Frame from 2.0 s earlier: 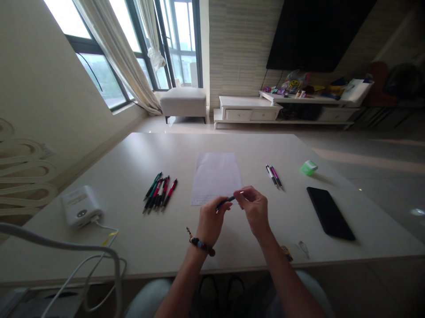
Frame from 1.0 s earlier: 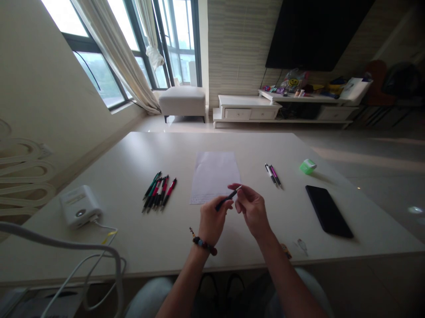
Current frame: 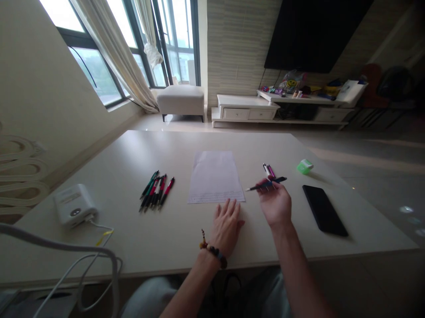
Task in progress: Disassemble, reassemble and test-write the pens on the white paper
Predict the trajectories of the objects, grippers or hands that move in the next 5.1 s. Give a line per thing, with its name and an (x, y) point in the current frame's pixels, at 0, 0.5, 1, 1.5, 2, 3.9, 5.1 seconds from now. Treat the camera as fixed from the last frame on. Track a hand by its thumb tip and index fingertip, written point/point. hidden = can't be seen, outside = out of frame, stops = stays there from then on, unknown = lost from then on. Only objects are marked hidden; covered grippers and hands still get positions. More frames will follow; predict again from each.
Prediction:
blue pen with black grip: (267, 184) (275, 196) (265, 190) (256, 192) (256, 191) (255, 181) (229, 181)
right hand: (275, 179)/(271, 179) (291, 181)/(285, 197) (268, 176)/(260, 184) (242, 188)/(241, 194) (246, 190)/(243, 195) (250, 185)/(256, 171) (231, 194)/(233, 186)

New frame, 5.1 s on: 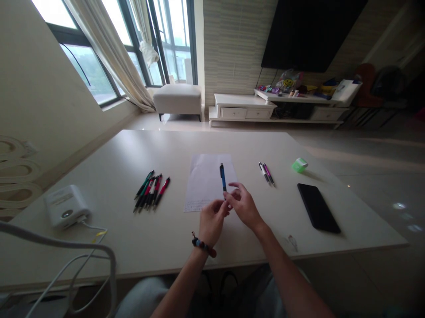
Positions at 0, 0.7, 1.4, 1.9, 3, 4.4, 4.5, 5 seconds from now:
blue pen with black grip: (223, 180) (275, 168) (270, 173) stops
red pen barrel: (151, 193) (151, 193) (151, 189) (175, 180) (219, 198) (214, 197) stops
black pen grip and tip section: hidden hidden hidden (194, 191) (236, 193) (227, 196) stops
left hand: (230, 202)/(232, 206) (228, 202)/(229, 203) (161, 195)/(159, 195) (188, 188)/(189, 189) (218, 203)/(224, 196) (212, 199)/(217, 197) stops
right hand: (226, 194)/(228, 185) (277, 177)/(276, 179) (277, 181)/(278, 182) (234, 186)/(227, 198) (226, 189)/(233, 205) (223, 195)/(224, 195) stops

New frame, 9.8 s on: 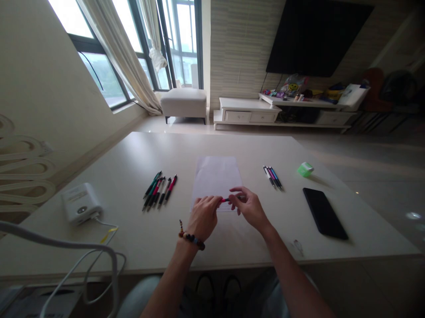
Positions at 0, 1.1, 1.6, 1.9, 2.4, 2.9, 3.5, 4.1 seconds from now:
red pen barrel: (220, 201) (229, 210) (225, 207) (220, 202) (227, 220) (223, 219) (217, 215) (220, 215)
black pen grip and tip section: (234, 199) (250, 176) (265, 175) (243, 200) (239, 213) stops
thin ink refill: hidden (239, 193) (230, 190) (224, 182) (229, 197) (226, 199) (221, 197) (225, 197)
left hand: (218, 204)/(225, 202) (235, 204)/(239, 206) (231, 198)/(233, 203) (225, 191)/(228, 195) (229, 207)/(233, 212) (228, 208)/(230, 214) (223, 204)/(224, 210) (227, 207)/(230, 210)
right hand: (229, 198)/(230, 191) (248, 181)/(256, 165) (263, 178)/(270, 168) (243, 207)/(241, 194) (235, 197)/(232, 198) (242, 198)/(245, 202) (236, 201)/(237, 205) (228, 196)/(226, 201)

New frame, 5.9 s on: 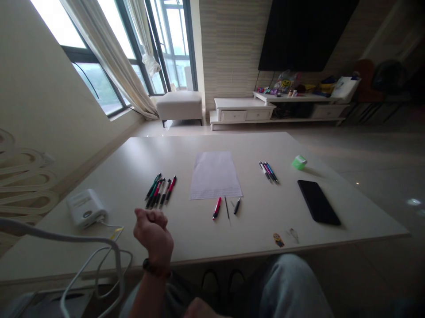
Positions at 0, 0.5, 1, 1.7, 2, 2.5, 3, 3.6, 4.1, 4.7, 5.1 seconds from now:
red pen barrel: (217, 208) (217, 208) (219, 205) (210, 203) (215, 204) (218, 205) (217, 209) (212, 206) (214, 208) stops
thin ink refill: (227, 208) (227, 208) (226, 206) (227, 190) (238, 186) (225, 195) (223, 203) (219, 195) (222, 199) stops
left hand: (144, 205)/(152, 222) (175, 195)/(168, 191) (222, 207)/(218, 209) (213, 206)/(215, 202) (218, 207)/(220, 204) (220, 207)/(222, 205) (222, 208)/(227, 205) (216, 205)/(220, 210) (218, 208)/(222, 211) stops
right hand: outside outside (228, 213)/(230, 215) (225, 202)/(227, 203) (233, 186)/(231, 189) (228, 190)/(227, 192) (222, 198)/(224, 205) (231, 202)/(231, 204) (237, 190)/(235, 189) (235, 192)/(232, 192) (234, 194)/(231, 194)

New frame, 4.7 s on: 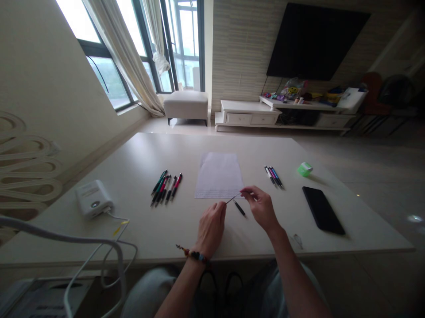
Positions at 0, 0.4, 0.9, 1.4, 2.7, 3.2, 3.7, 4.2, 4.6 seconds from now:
black pen grip and tip section: (240, 209) (240, 209) (240, 209) (248, 188) (232, 203) stops
right hand: (243, 193)/(240, 192) (241, 194)/(238, 195) (236, 204)/(240, 201) (250, 187)/(251, 180) (236, 200)/(236, 203) (236, 198)/(240, 211) (239, 197)/(243, 209) (237, 198)/(242, 213) (237, 199)/(242, 213)

